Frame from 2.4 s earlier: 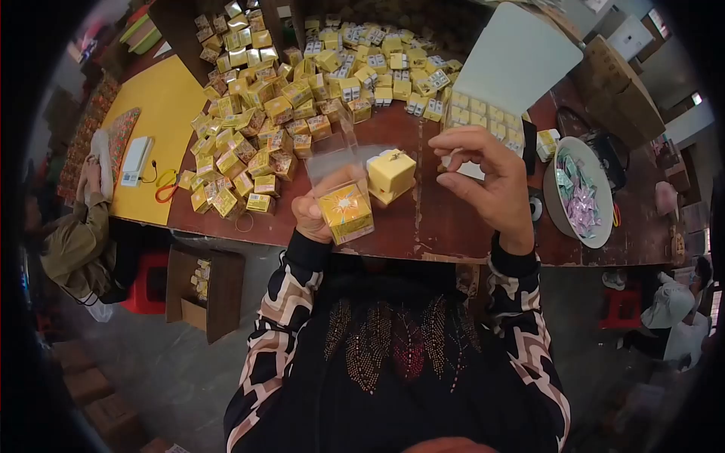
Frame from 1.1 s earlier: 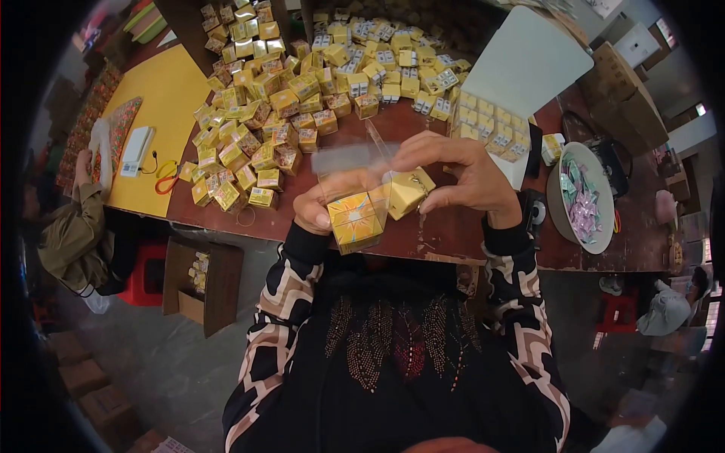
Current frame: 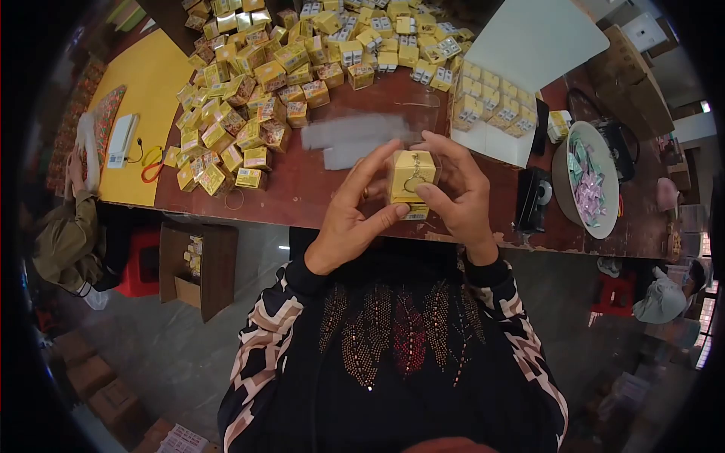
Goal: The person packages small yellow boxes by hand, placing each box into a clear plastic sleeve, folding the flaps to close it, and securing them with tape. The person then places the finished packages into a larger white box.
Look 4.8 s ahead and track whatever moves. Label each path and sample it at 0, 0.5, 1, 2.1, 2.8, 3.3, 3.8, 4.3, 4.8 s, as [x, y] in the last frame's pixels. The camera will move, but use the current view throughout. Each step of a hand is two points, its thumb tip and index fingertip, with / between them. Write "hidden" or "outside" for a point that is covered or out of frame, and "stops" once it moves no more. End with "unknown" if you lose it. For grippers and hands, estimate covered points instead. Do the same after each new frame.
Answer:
clear plastic sleeve: [412, 183] [406, 200] [403, 202] [403, 263] [403, 267] [405, 269] [409, 264] [426, 221] [439, 221]
small yellow printed box: [411, 207] [404, 220] [402, 223] [402, 279] [403, 282] [405, 285] [409, 279] [424, 242] [437, 241]
yellow keychain cube: [412, 174] [407, 189] [403, 193] [403, 257] [404, 263] [405, 266] [409, 263] [426, 214] [440, 213]
left hand: [408, 210]/[394, 146] [402, 204]/[395, 163] [406, 207]/[398, 162] [402, 257]/[398, 236] [399, 244]/[397, 239] [400, 249]/[397, 246] [397, 277]/[409, 255] [410, 226]/[421, 205] [425, 225]/[435, 206]
right hand: [414, 191]/[423, 138] [410, 196]/[422, 172] [417, 193]/[418, 178] [412, 251]/[409, 239] [412, 246]/[410, 244] [412, 248]/[413, 248] [426, 264]/[423, 255] [565, 220]/[563, 214] [545, 223]/[541, 225]

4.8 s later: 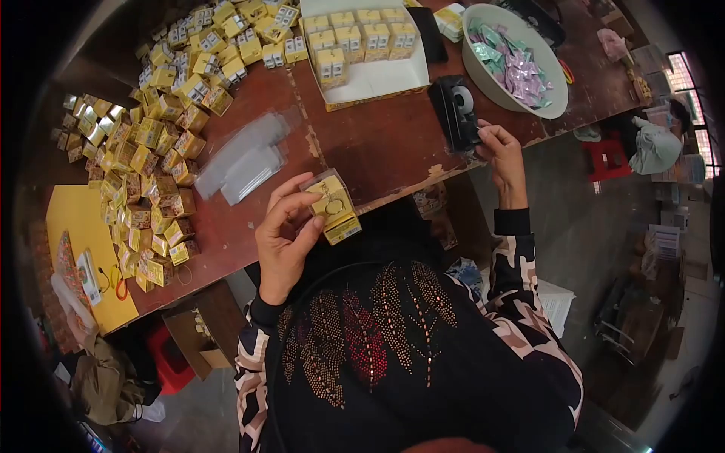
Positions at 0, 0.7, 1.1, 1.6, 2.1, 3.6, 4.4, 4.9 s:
clear plastic sleeve: [333, 206] [344, 192] [332, 168] [336, 167] [338, 176] [351, 194] [339, 174] [335, 173]
small yellow printed box: [342, 228] [349, 218] [349, 210] [348, 200] [348, 190] [351, 185] [340, 172] [332, 172]
yellow keychain cube: [330, 198] [341, 186] [332, 168] [336, 167] [327, 170] [353, 216] [320, 186] [317, 185]
piece of clear tape: hidden [483, 144] [351, 197] [340, 185] hidden hidden hidden hidden
piece of clear tape: hidden hidden hidden hidden hidden [481, 141] [374, 200] [348, 192]
left hand: [321, 219]/[319, 196] [326, 207]/[322, 182] [324, 204]/[329, 194] [326, 207]/[327, 191] [327, 202]/[296, 159] [347, 216]/[336, 168] [335, 205]/[311, 162] [329, 205]/[303, 163]
right hand: [481, 130]/[478, 135] [490, 146]/[490, 146] [357, 187]/[363, 127] [355, 177]/[362, 137] [346, 207]/[337, 139] [485, 145]/[482, 150] [386, 177]/[385, 132] [349, 188]/[347, 138]

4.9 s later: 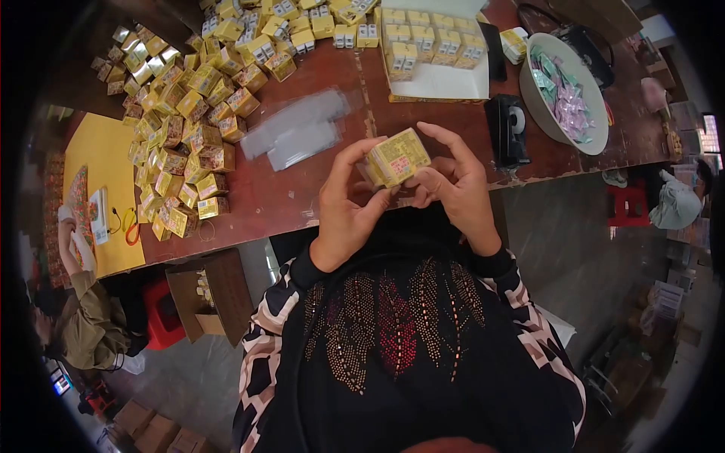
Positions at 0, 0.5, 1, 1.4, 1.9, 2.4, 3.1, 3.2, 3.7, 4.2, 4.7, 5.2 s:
clear plastic sleeve: [395, 160] [401, 165] [433, 155] [435, 59] stops
small yellow printed box: [401, 156] [406, 161] [436, 173] hidden hidden hidden hidden hidden hidden hidden hidden hidden
yellow keychain cube: [375, 168] [384, 173] [433, 145] [435, 57] stops
clear plastic sleeve: hidden hidden hidden hidden hidden [314, 109] [332, 175] [339, 178] [328, 160] [314, 185] [294, 194] [311, 194]
small yellow printed box: [281, 67] [281, 67] [281, 67] [281, 67] [281, 67] [281, 67] [281, 67] [281, 67] [281, 67] [281, 67] [280, 60] [360, 104]
left hand: [389, 188]/[375, 141] [397, 194]/[385, 145] [404, 198]/[442, 183] [393, 96]/[370, 60] [359, 104]/[335, 55] [288, 118]/[281, 103] [337, 198]/[306, 153] [340, 201]/[316, 158] [315, 162]/[317, 141] [310, 200]/[293, 168] [290, 211]/[275, 185] [305, 204]/[292, 177]
right hand: [417, 175]/[419, 129] [404, 185]/[400, 139] [446, 138]/[424, 116] [444, 71]/[447, 45] [464, 73]/[472, 41] [375, 116]/[368, 83] [354, 178]/[331, 154] [350, 186]/[329, 165] [349, 154]/[349, 98] [335, 124]/[328, 96] [273, 72]/[286, 48] [372, 82]/[348, 84]

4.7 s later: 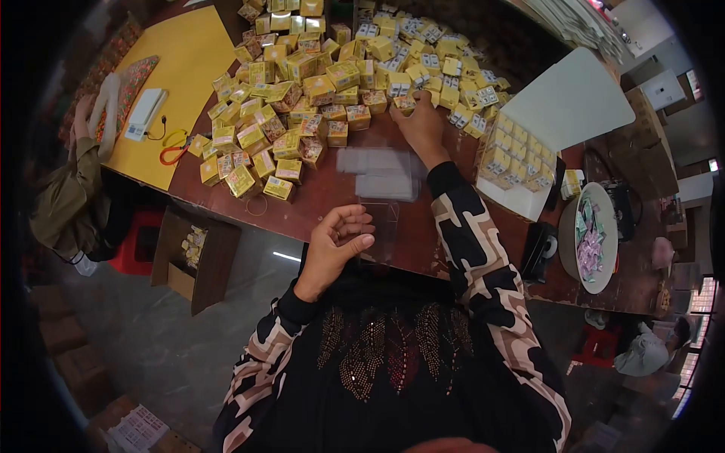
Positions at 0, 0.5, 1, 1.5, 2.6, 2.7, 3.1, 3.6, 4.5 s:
clear plastic sleeve: [378, 226] [394, 235] [408, 240] [410, 239] [435, 220] [436, 216] [439, 231] [439, 231] [423, 214]
small yellow printed box: [404, 103] [461, 186] [478, 221] [465, 226] [432, 224] [432, 220] [436, 232] [436, 230] [421, 212]
left hand: [369, 239]/[362, 209] [388, 241]/[382, 212] [402, 249]/[398, 219] [404, 247]/[399, 218] [426, 241]/[420, 196] [426, 238]/[421, 196] [432, 244]/[436, 216] [434, 246]/[428, 201] [420, 226]/[413, 196]
right hand: [395, 110]/[416, 97] [485, 178]/[463, 167] [496, 200]/[478, 206] [475, 230]/[489, 210] [444, 227]/[447, 203] [453, 221]/[467, 190] [447, 239]/[451, 221] [441, 239]/[449, 227] [437, 244]/[438, 210]

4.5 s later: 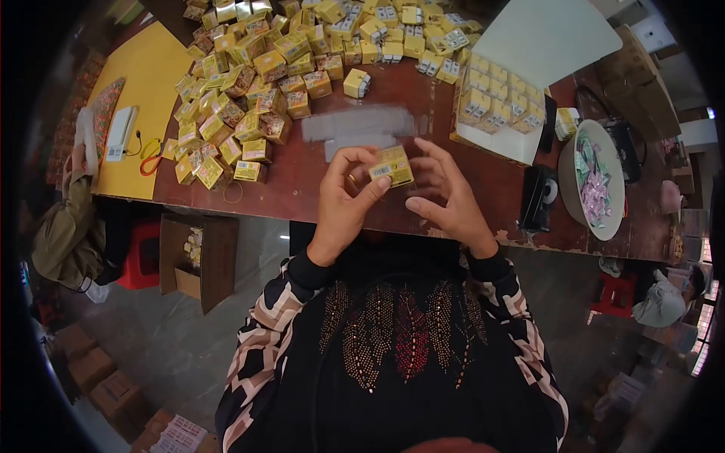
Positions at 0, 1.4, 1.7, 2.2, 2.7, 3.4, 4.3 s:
clear plastic sleeve: [390, 169] [326, 177] [368, 180] [393, 183] [403, 223] [392, 251] [395, 256]
small yellow printed box: [390, 168] [326, 184] [361, 193] [382, 208] [400, 244] [390, 267] [393, 269]
yellow keychain cube: [357, 84] [422, 126] [424, 139] [394, 177] [404, 216] [393, 247] [395, 253]
left hand: [387, 182]/[375, 151] [332, 193]/[322, 151] [367, 203]/[362, 160] [389, 217]/[387, 157] [402, 242]/[397, 190] [389, 254]/[382, 237] [393, 239]/[394, 232]
right hand: [411, 199]/[408, 162] [434, 138]/[409, 110] [447, 154]/[422, 115] [435, 184]/[401, 133] [413, 226]/[418, 187] [406, 255]/[413, 237] [405, 241]/[409, 239]

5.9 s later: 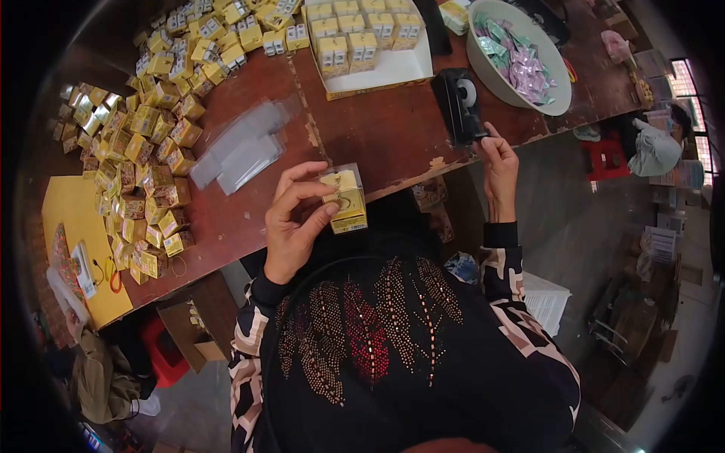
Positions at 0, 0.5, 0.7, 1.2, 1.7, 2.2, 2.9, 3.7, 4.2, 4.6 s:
clear plastic sleeve: [344, 198] [342, 189] [329, 178] [334, 166] [343, 165] [331, 165] [358, 184] [356, 180] [350, 163] [350, 165]
small yellow printed box: [349, 221] [350, 216] [338, 205] [342, 195] [345, 186] [349, 177] [359, 177] [357, 170] [355, 159] [356, 161]
yellow keychain cube: [342, 191] [338, 183] [325, 173] [334, 166] [344, 162] [319, 159] [357, 206] [360, 203] [330, 175] [330, 178]
piece of clear tape: [480, 137] [484, 136] [493, 140] [350, 182] hidden hidden hidden hidden hidden hidden
piece of clear tape: hidden hidden hidden hidden hidden hidden hidden [482, 133] [405, 187] [374, 179]
left hand: [336, 208]/[334, 190] [326, 191]/[319, 170] [323, 192]/[316, 173] [334, 192]/[338, 182] [341, 192]/[335, 180] [320, 174]/[280, 134] [349, 210]/[343, 168] [352, 202]/[345, 162] [352, 195]/[329, 152] [344, 194]/[324, 154]
right hand: [487, 139]/[483, 142] [487, 139]/[488, 143] [495, 138]/[495, 138] [360, 178]/[363, 128] [360, 163]/[376, 124] [352, 194]/[349, 124] [487, 119]/[489, 121] [485, 139]/[480, 142] [417, 171]/[422, 123] [376, 179]/[377, 128]

